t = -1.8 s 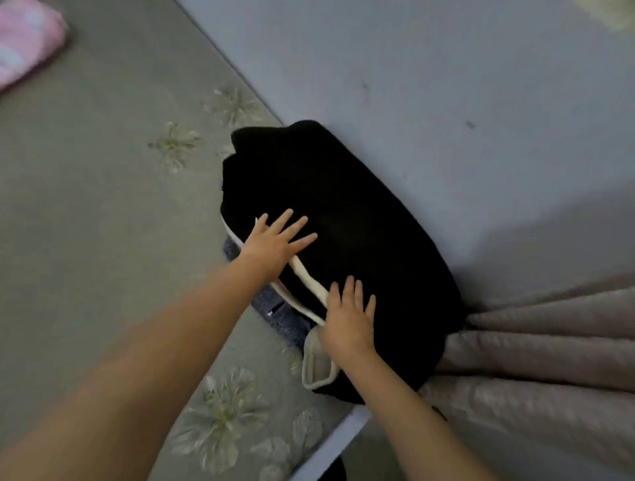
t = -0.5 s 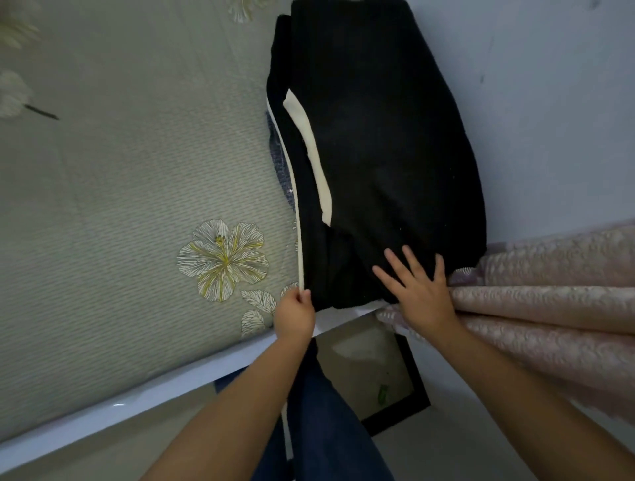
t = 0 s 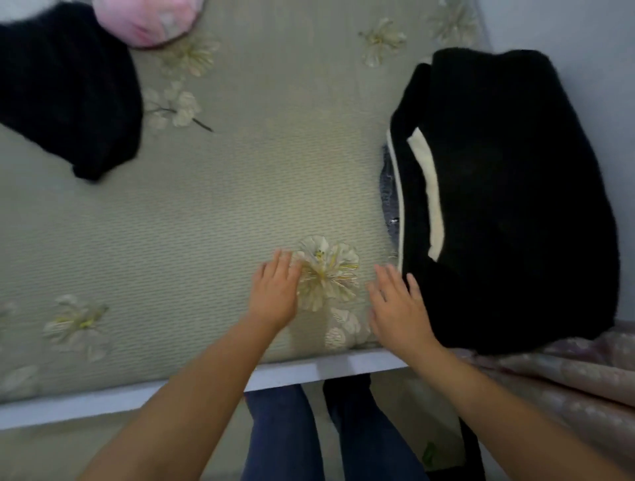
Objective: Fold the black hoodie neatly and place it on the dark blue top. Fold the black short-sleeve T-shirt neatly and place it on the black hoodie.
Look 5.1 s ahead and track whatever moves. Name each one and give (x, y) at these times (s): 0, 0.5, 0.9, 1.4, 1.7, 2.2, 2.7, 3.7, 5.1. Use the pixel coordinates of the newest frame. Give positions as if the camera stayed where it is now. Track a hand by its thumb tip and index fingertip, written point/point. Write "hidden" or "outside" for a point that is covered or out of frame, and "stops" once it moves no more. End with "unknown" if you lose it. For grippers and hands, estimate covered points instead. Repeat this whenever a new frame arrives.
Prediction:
black printed short-sleeve T-shirt: (69, 84) (69, 84) (82, 94) (60, 165) (96, 226) (85, 264) (94, 267) outside outside
left hand: (290, 281)/(297, 249) (56, 217)/(46, 195) (32, 224)/(25, 207) (53, 246)/(61, 224) (82, 272)/(80, 283) (96, 333)/(101, 351) (104, 326)/(111, 315) unknown
right hand: (381, 334)/(381, 297) (127, 189)/(133, 162) (95, 165)/(96, 153) (124, 277)/(122, 280) (200, 240)/(201, 240) (194, 279)/(200, 287) (207, 272)/(211, 271) outside unknown

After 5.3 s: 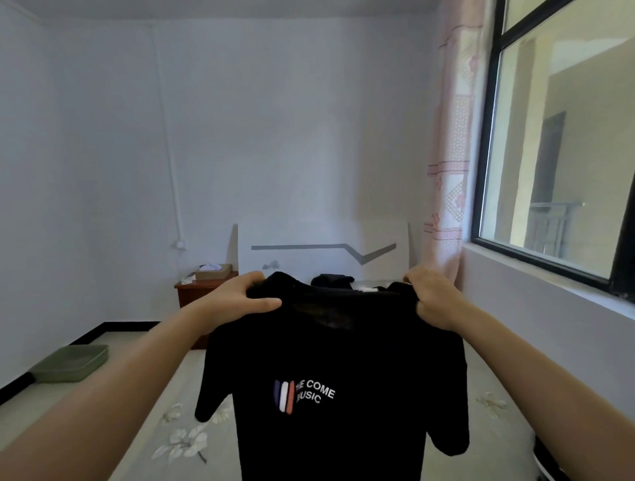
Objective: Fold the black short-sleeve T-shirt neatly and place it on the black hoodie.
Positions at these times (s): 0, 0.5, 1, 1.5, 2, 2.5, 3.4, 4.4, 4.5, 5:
black printed short-sleeve T-shirt: (332, 387) (308, 442) (334, 438) (328, 433) (333, 392) (332, 398) outside (277, 467) (278, 462) (278, 478)
left hand: (280, 300)/(276, 296) (248, 321)/(241, 332) (250, 332)/(248, 330) (276, 325)/(257, 334) (256, 291)/(264, 289) (257, 297)/(251, 306) (226, 422)/(217, 438) (234, 397)/(219, 413) (235, 399)/(227, 402) (192, 460)/(178, 453)
right hand: (414, 295)/(405, 286) (418, 326)/(406, 333) (424, 299)/(418, 296) (438, 301)/(427, 296) (423, 291)/(414, 282) (412, 292)/(403, 289) (361, 440)/(365, 434) (334, 398)/(337, 401) (328, 389)/(333, 385) (263, 453)/(268, 441)

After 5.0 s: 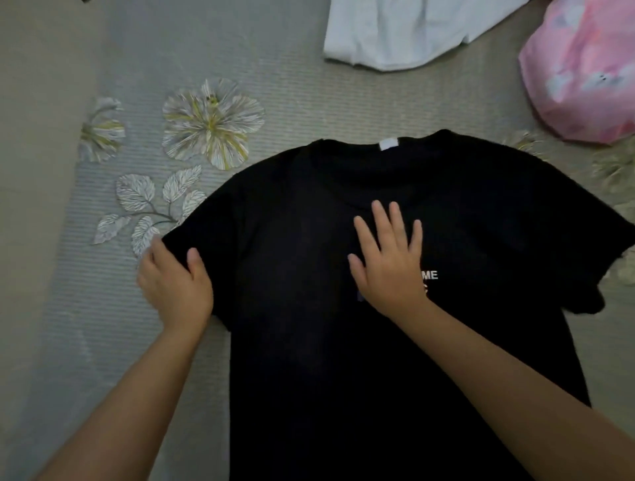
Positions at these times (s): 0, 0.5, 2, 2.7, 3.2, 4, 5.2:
black printed short-sleeve T-shirt: (397, 327) (378, 307) (382, 318) (402, 319) (391, 312) (396, 325) (424, 420)
left hand: (193, 252)/(155, 236) (146, 225)/(122, 213) (423, 285)/(392, 245) (431, 288)/(397, 244) (424, 284)/(386, 250) (420, 286)/(391, 241) outside
right hand: (354, 257)/(362, 227) (277, 252)/(292, 223) (573, 252)/(580, 264) (507, 263)/(501, 235) (531, 155)/(525, 146) (452, 356)/(460, 323) outside

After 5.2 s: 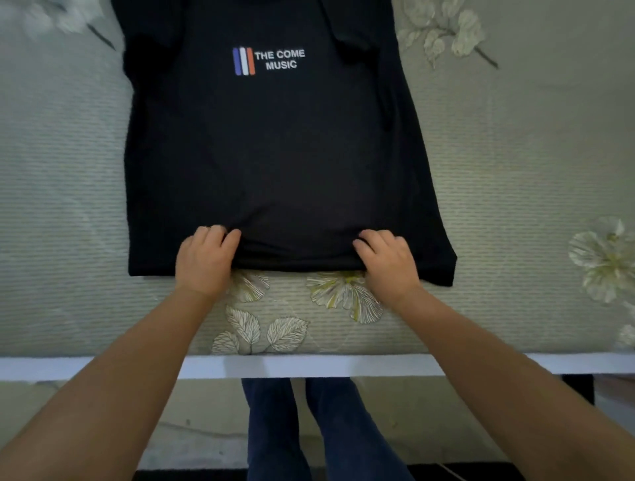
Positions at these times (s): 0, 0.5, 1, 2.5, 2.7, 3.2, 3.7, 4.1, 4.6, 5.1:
black printed short-sleeve T-shirt: (283, 139) (279, 170) (280, 175) (281, 210) (287, 188) (288, 172) (297, 161) (294, 160) (292, 167) (308, 154)
left hand: (205, 271)/(222, 245) (190, 270)/(186, 249) (177, 316)/(194, 289) (98, 149)/(111, 135) (116, 104)/(127, 96) (177, 92)/(141, 54) (142, 220)/(141, 233) (102, 223)/(115, 233) (193, 222)/(175, 193) (310, 196)/(312, 172)
right hand: (381, 283)/(364, 261) (385, 269)/(384, 256) (382, 256)/(373, 237) (461, 157)/(453, 155) (451, 106)/(440, 111) (375, 99)/(390, 69) (267, 230)/(279, 198) (271, 210)/(282, 196) (426, 222)/(436, 233) (427, 249)/(433, 255)

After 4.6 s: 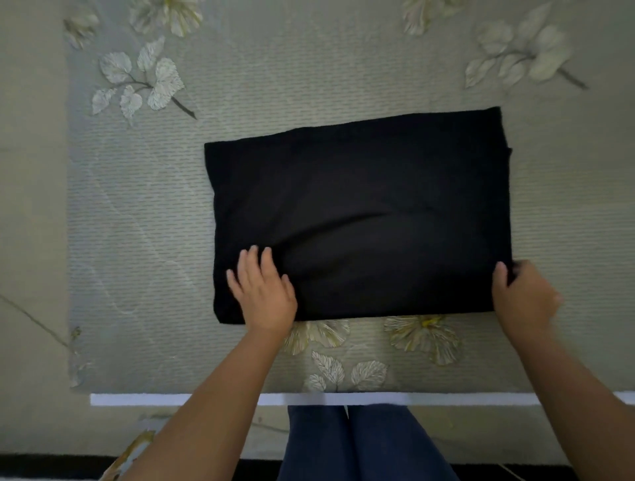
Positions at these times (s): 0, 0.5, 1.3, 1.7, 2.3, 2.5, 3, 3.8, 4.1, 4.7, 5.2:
black printed short-sleeve T-shirt: (365, 218) (388, 206) (418, 254) (311, 239) (290, 221) (288, 222) (322, 243) outside outside outside outside
left hand: (279, 278)/(261, 252) (386, 248)/(384, 221) (445, 153)/(460, 151) (245, 164)/(267, 161) (226, 208)/(257, 206) (243, 197)/(276, 188) (287, 189)/(331, 183) unknown
right hand: (506, 266)/(515, 275) (505, 290)/(510, 295) (462, 302)/(486, 308) (282, 320)/(269, 313) (191, 302)/(246, 280) (239, 289)/(266, 260) (364, 338)/(394, 290) unknown

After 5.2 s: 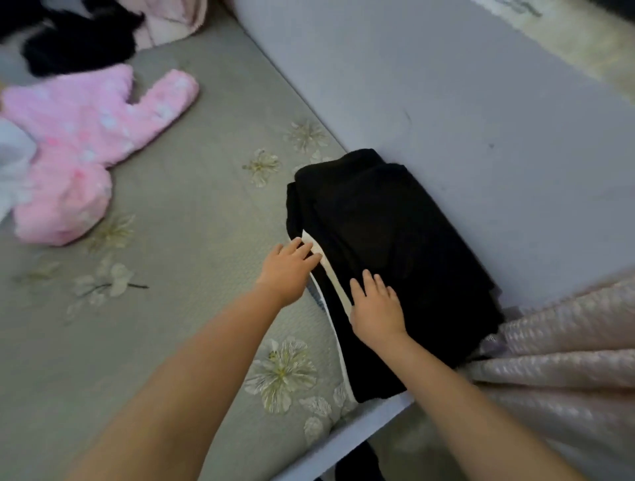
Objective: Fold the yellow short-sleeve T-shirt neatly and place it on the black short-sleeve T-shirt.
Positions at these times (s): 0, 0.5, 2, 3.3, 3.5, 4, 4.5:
left hand: (305, 268)/(321, 244) outside unknown
right hand: (351, 304)/(353, 270) outside unknown

